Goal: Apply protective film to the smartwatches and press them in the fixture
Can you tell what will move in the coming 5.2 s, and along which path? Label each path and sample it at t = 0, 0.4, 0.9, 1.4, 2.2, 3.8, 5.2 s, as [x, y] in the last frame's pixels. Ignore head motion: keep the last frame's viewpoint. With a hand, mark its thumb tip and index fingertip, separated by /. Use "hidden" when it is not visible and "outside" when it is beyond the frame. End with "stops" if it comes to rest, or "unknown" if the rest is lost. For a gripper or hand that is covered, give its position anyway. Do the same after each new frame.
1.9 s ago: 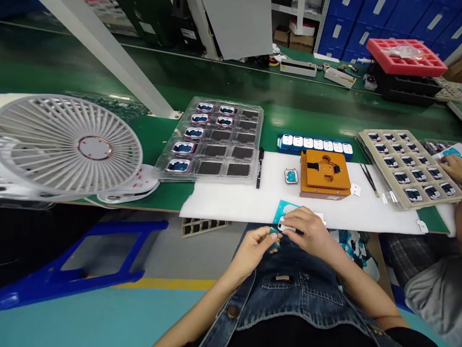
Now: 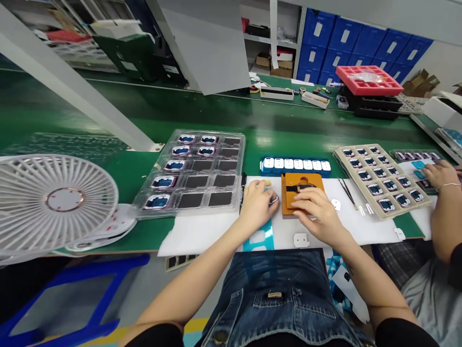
purple smartwatch case: [273, 199] [288, 213] [289, 215] [323, 191] hidden [310, 189] [317, 220]
white and black protective film piece: [303, 188] [303, 188] [303, 188] [303, 188] hidden hidden [315, 219]
left hand: [276, 201]/[274, 201] [285, 223]/[289, 215] [291, 218]/[287, 213] [262, 202]/[269, 198] [257, 206]/[261, 203] [306, 196]/[313, 184] [318, 233]/[306, 219]
right hand: [295, 210]/[290, 208] [290, 215]/[287, 207] [291, 230]/[288, 219] [320, 196]/[321, 181] [269, 208]/[277, 205] [365, 180]/[343, 176] [309, 218]/[307, 214]

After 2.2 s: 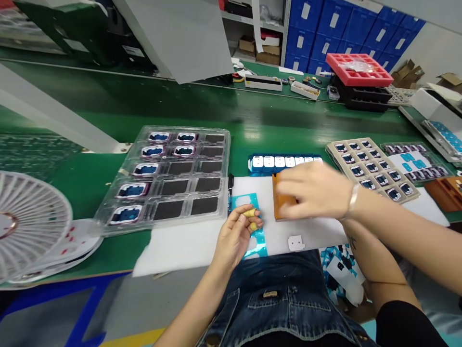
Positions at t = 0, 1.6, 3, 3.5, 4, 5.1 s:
purple smartwatch case: hidden [306, 192] [321, 230] [320, 236] [312, 242] [278, 144]
white and black protective film piece: hidden hidden [310, 223] [308, 229] [297, 232] [341, 198]
left hand: [247, 214]/[252, 208] [300, 197]/[307, 185] [314, 239]/[301, 224] [310, 242]/[306, 217] [297, 233]/[303, 222] [273, 146]/[266, 132]
right hand: [260, 218]/[269, 212] [362, 182]/[338, 177] [304, 223]/[302, 219] [311, 219]/[308, 220] [303, 240]/[296, 238] [348, 204]/[343, 201]

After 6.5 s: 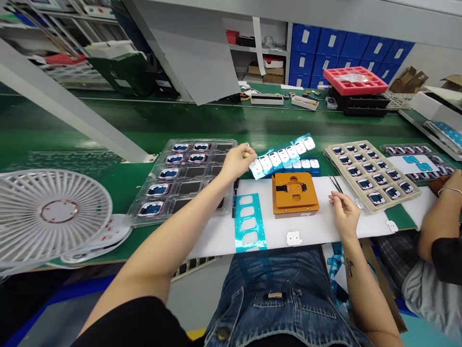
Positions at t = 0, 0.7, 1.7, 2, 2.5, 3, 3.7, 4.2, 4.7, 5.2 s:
teal strip of white protective films: [282, 156] [252, 226] [258, 227] [259, 226] [255, 222] [255, 224] [254, 219] stops
purple smartwatch case: [198, 158] [198, 158] [198, 158] [198, 158] [198, 158] [198, 158] [198, 158] [198, 158] [231, 190] [285, 241]
white and black protective film piece: [256, 169] [259, 266] [268, 263] [269, 263] [261, 260] [261, 264] [295, 189] [290, 189] [295, 188] [295, 188]
white and black protective film piece: [266, 164] [256, 249] [264, 247] [265, 246] [260, 242] [261, 248] stops
left hand: [255, 159]/[254, 158] [255, 264]/[250, 260] [258, 262]/[256, 275] [265, 270]/[263, 276] [262, 268]/[262, 273] [262, 274]/[262, 277] [232, 275]/[239, 264] [218, 219]/[223, 213] unknown
right hand: [336, 198]/[332, 194] [266, 255]/[256, 253] unknown

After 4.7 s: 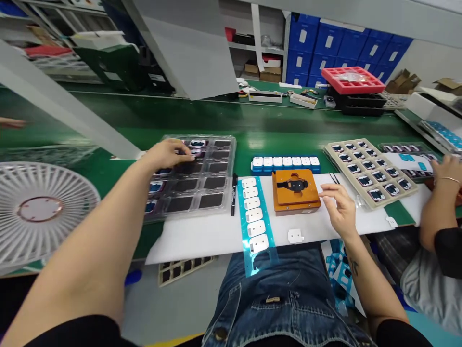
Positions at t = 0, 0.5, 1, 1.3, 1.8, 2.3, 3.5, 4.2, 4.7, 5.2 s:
purple smartwatch case: [229, 186] [289, 236] [331, 214] [332, 194] [295, 182] hidden [298, 188] [281, 232] [275, 233] [265, 238]
white and black protective film piece: [296, 185] [296, 185] [296, 185] [296, 185] hidden hidden hidden [280, 233] [275, 235] [267, 238]
right hand: [324, 197]/[317, 197] [290, 240]/[288, 225] [331, 222]/[329, 214] [329, 202]/[330, 186] [298, 190]/[290, 172] [287, 214]/[282, 182] [342, 209]/[336, 202] [276, 232]/[279, 223] [279, 229]/[273, 227] [269, 242]/[273, 235]

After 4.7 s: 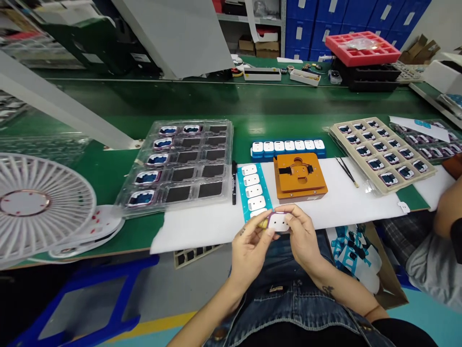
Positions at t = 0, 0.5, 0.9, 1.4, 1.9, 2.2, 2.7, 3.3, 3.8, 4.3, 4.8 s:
purple smartwatch case: [279, 223] [267, 229] [275, 236] [265, 212] [232, 119] stops
white and black protective film piece: [279, 223] [271, 226] [327, 236] [374, 245] hidden hidden hidden hidden hidden hidden hidden
white and black protective film piece: [263, 231] [263, 231] [263, 231] [263, 231] [263, 231] [263, 231] [261, 233] [301, 174] [295, 170] stops
left hand: [273, 227]/[271, 211] [277, 239]/[273, 213] [283, 246]/[281, 218] [266, 222]/[266, 201] [256, 152]/[249, 138] [244, 257]/[249, 255] [262, 246]/[264, 251] [264, 249]/[263, 255] [242, 270]/[252, 265] [201, 137]/[201, 138] [240, 193]/[243, 196]
right hand: [284, 217]/[277, 215] [274, 229]/[278, 223] [293, 228]/[288, 235] [380, 248]/[377, 251] [346, 243]/[341, 235] [321, 251]/[314, 248] [266, 242]/[259, 238] [303, 171]/[303, 176] [302, 167]/[300, 171] [317, 150]/[312, 155] [320, 148]/[316, 155]

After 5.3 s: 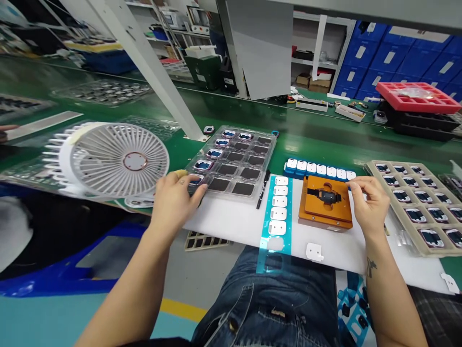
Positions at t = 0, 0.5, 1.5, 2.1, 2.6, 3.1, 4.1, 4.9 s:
purple smartwatch case: [193, 179] [229, 183] [351, 245] [361, 211] [328, 195] stops
left hand: [209, 186]/[205, 183] [233, 192]/[229, 194] [285, 233]/[288, 214] [275, 217]/[276, 204] [273, 215]/[274, 203] [273, 216]/[276, 204] [261, 288]/[261, 291] [256, 280]/[253, 257]
right hand: [352, 184]/[346, 187] [335, 214]/[328, 213] [352, 246]/[349, 239] [354, 219]/[363, 200] [324, 202]/[325, 178] [313, 230]/[314, 190] [287, 338]/[273, 324] [325, 258]/[319, 259]

